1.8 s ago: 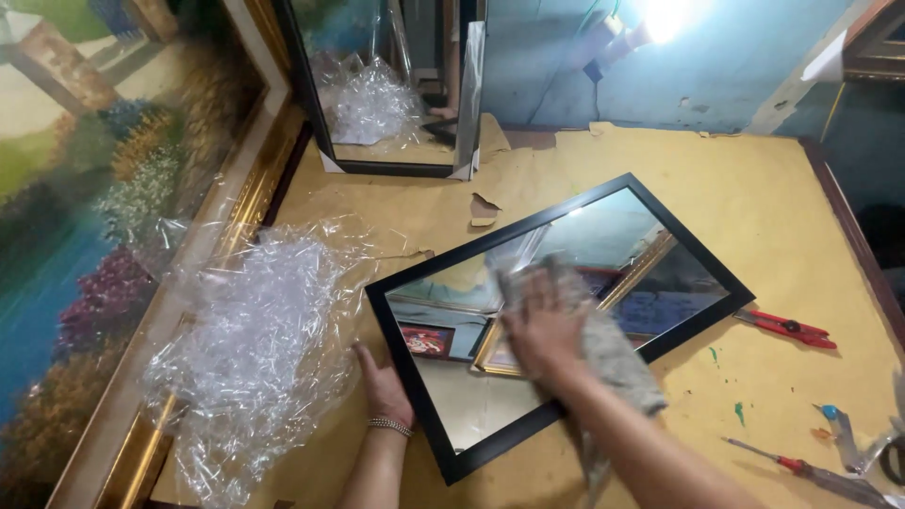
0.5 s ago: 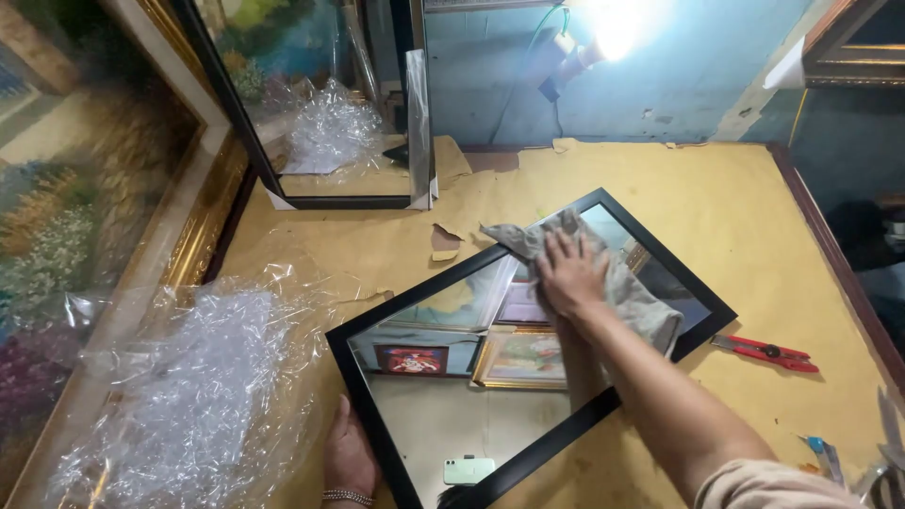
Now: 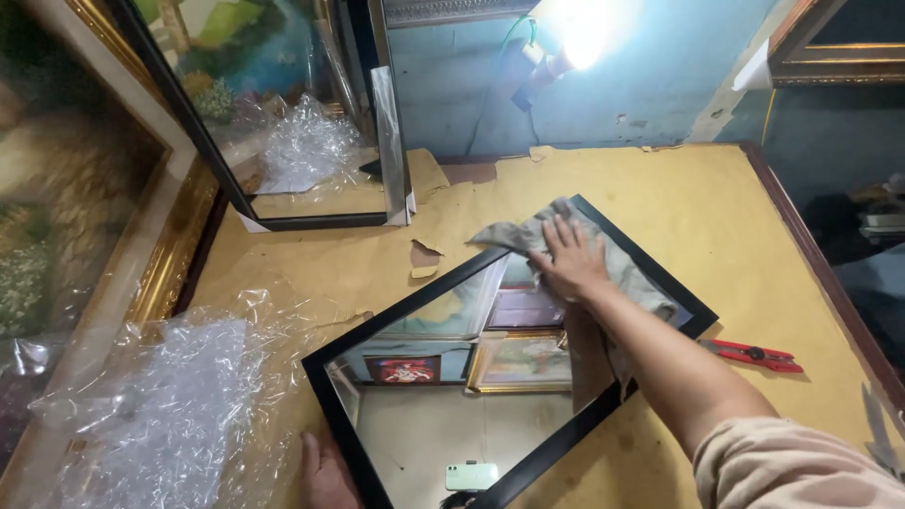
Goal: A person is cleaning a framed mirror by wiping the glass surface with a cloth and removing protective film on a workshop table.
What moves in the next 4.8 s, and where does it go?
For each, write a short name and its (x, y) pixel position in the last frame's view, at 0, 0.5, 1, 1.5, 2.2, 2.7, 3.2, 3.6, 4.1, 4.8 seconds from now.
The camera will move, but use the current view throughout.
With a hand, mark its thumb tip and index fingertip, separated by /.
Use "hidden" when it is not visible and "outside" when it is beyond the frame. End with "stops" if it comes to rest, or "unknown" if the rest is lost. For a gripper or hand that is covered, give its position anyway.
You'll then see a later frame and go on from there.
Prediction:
black-framed mirror without corner protectors: (505, 356) (507, 368) (510, 377) (511, 379) (504, 390) (504, 382) (477, 436) (499, 384) (483, 400) (473, 403)
grey cleaning cloth: (587, 264) (480, 424) (650, 368) (645, 392) (523, 494) outside (430, 484) outside outside outside
left hand: (305, 432)/(340, 403) (310, 429)/(326, 407) (314, 432)/(340, 409) (316, 433)/(358, 405) (301, 443)/(337, 408) (304, 432)/(334, 402) (314, 473)/(346, 449) (330, 428)/(354, 412) (321, 486)/(359, 470) (323, 483)/(369, 481)
right hand: (530, 251)/(543, 223) (392, 446)/(394, 382) (577, 330)/(617, 302) (589, 380)/(613, 339) (473, 507)/(477, 440) outside (355, 498)/(344, 453) outside outside outside

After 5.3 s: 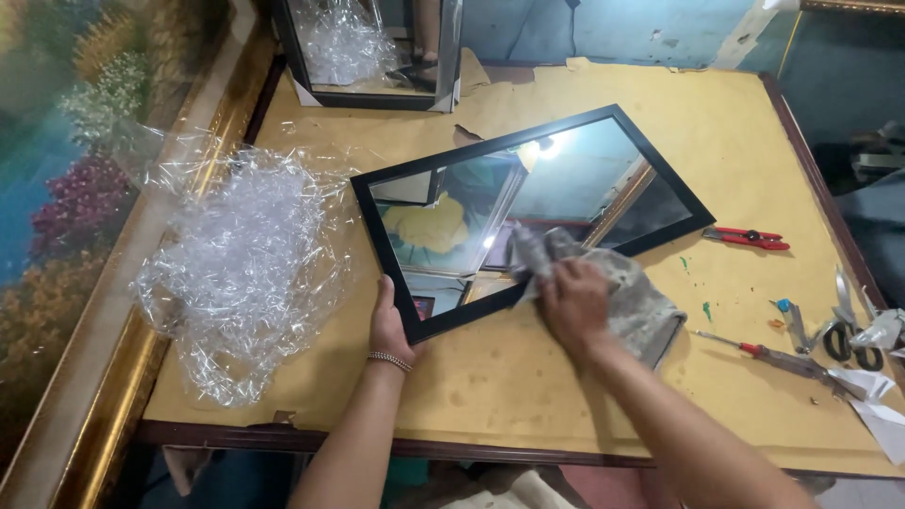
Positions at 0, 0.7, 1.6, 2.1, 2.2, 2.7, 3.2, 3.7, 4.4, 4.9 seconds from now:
black-framed mirror without corner protectors: (526, 221) (527, 220) (533, 219) (541, 210) (543, 211) (540, 208) (518, 223) (513, 217) (518, 216) (517, 205)
grey cleaning cloth: (608, 293) (634, 276) (564, 288) (615, 243) (520, 266) (619, 189) (557, 210) (496, 240) (458, 202) (473, 168)
left hand: (388, 251)/(424, 268) (389, 268)/(422, 265) (389, 267)/(433, 271) (400, 261)/(444, 269) (397, 263)/(443, 265) (375, 268)/(431, 264) (350, 247)/(379, 238) (363, 241)/(378, 238) (332, 251)/(377, 245) (327, 248)/(380, 255)
right hand: (540, 281)/(544, 273) (569, 268)/(585, 243) (486, 290)/(495, 260) (545, 214)/(561, 195) (459, 265)/(461, 228) (562, 163)/(586, 147) (501, 204)/(507, 173) (444, 249)/(438, 211) (402, 206)/(391, 177) (417, 143)/(434, 126)

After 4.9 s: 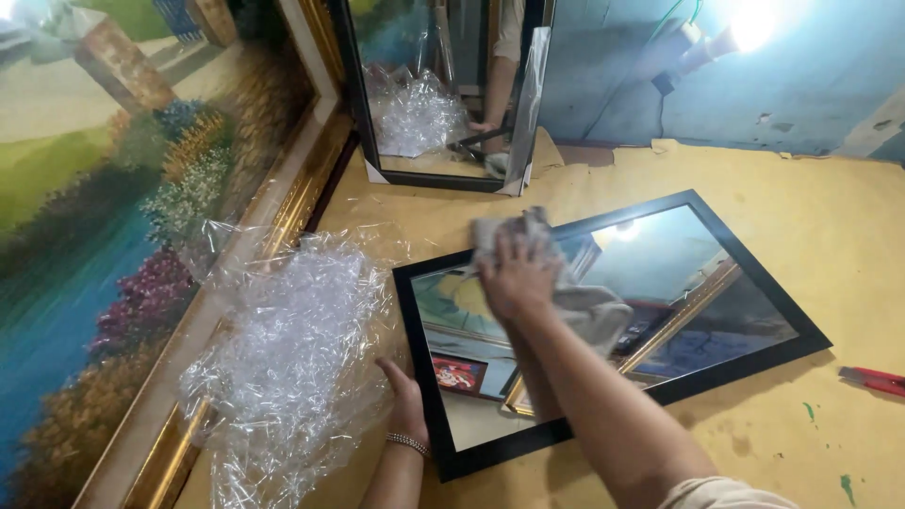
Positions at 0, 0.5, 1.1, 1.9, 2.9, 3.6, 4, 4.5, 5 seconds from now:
black-framed mirror without corner protectors: (594, 325) (596, 325) (591, 335) (593, 330) (585, 339) (612, 382) (607, 383) (606, 384) (614, 394)
grey cleaning cloth: (544, 280) (533, 323) (546, 363) (552, 319) (737, 382) (810, 487) (765, 486) outside outside
left hand: (376, 359)/(431, 361) (368, 367)/(409, 362) (387, 362)/(446, 350) (421, 348)/(426, 349) (419, 354)/(455, 358) (443, 362)/(467, 367) (441, 364)/(470, 373) (437, 365)/(467, 367) (447, 375)/(461, 372)
right hand: (484, 251)/(504, 227) (466, 337)/(456, 292) (478, 363)/(479, 306) (500, 338)/(492, 290) (665, 373)/(673, 331) (716, 444)/(734, 404) (757, 469)/(751, 425) (594, 488)/(594, 464) (676, 462)/(681, 456)

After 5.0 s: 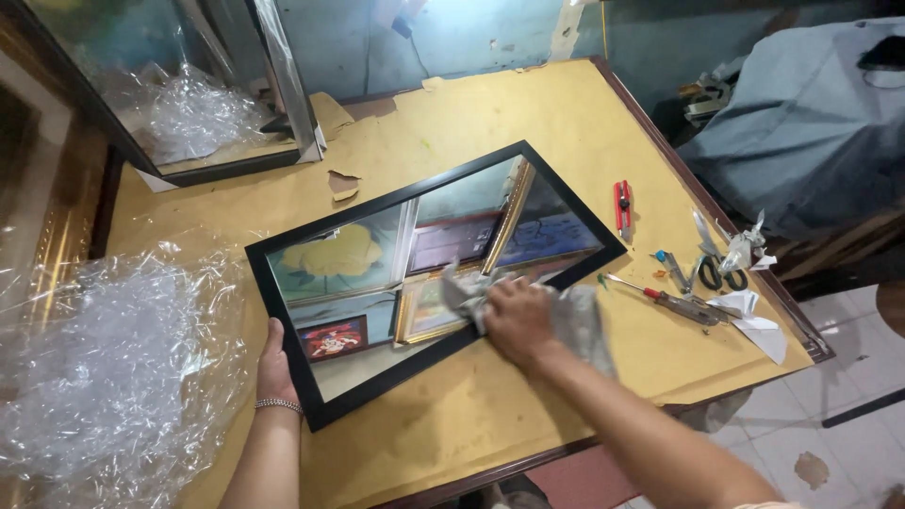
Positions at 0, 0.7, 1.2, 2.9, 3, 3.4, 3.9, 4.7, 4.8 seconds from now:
black-framed mirror without corner protectors: (428, 276) (431, 277) (422, 274) (444, 109) (468, 77) outside outside (283, 41) (281, 68)
grey cleaning cloth: (544, 314) (537, 260) (575, 258) (603, 168) (623, 140) outside outside (398, 79) (423, 141)
right hand: (489, 306)/(492, 301) (502, 257)/(508, 228) (546, 238)/(559, 216) (581, 145)/(561, 166) (597, 118)/(568, 145) outside/(616, 19) outside (375, 7)/(334, 103) (384, 62)/(396, 57)

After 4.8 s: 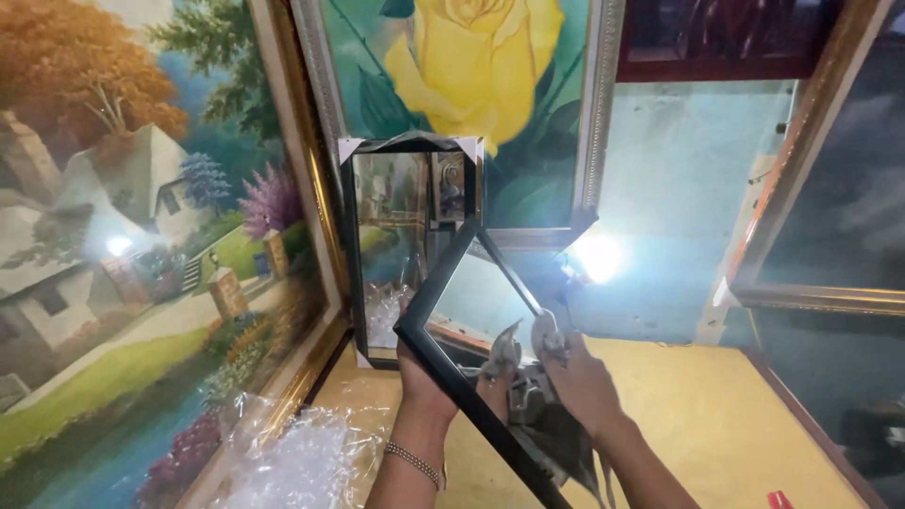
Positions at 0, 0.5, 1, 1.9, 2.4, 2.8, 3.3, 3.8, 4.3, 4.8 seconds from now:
black-framed mirror without corner protectors: (495, 361) (495, 426) (478, 442) (453, 449) (439, 451) (457, 458) (467, 448) (471, 459) (463, 471) (461, 467)
grey cleaning cloth: (559, 403) (410, 349) (382, 368) (408, 335) (400, 344) (407, 355) (535, 434) (388, 442) (501, 464) (620, 489)
left hand: (387, 303)/(469, 293) (392, 309)/(399, 318) (361, 377)/(376, 381) (352, 382)/(363, 392) (342, 386)/(358, 359) (352, 410)/(360, 370) (337, 396)/(361, 382) (331, 406)/(362, 394) (315, 428)/(348, 414) (317, 440)/(348, 424)
right hand: (544, 351)/(552, 346) (424, 387)/(419, 376) (372, 379)/(369, 347) (392, 317)/(394, 299) (381, 319)/(385, 316) (379, 333)/(387, 326) (498, 418)/(515, 401) (381, 454)/(388, 424) (482, 452)/(495, 433) (614, 495)/(609, 481)

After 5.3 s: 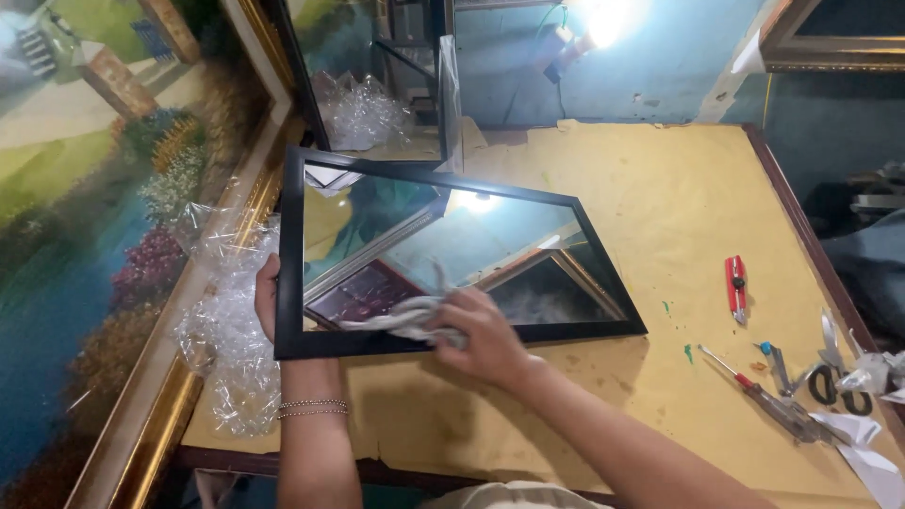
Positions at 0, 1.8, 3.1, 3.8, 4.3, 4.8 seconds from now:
black-framed mirror without corner protectors: (448, 257) (456, 254) (491, 236) (490, 245) (487, 245) (484, 255)
grey cleaning cloth: (421, 317) (561, 224) (439, 212) (366, 168) (467, 187) (336, 226)
left hand: (276, 238)/(311, 225) (290, 253)/(315, 246) (333, 237)/(363, 235) (339, 275)/(354, 275) (339, 284)/(346, 284) (333, 296)/(342, 296)
right hand: (428, 346)/(428, 332) (542, 228)/(547, 225) (438, 230)/(421, 209) (347, 193)/(335, 176) (462, 199)/(468, 191) (335, 237)/(334, 226)

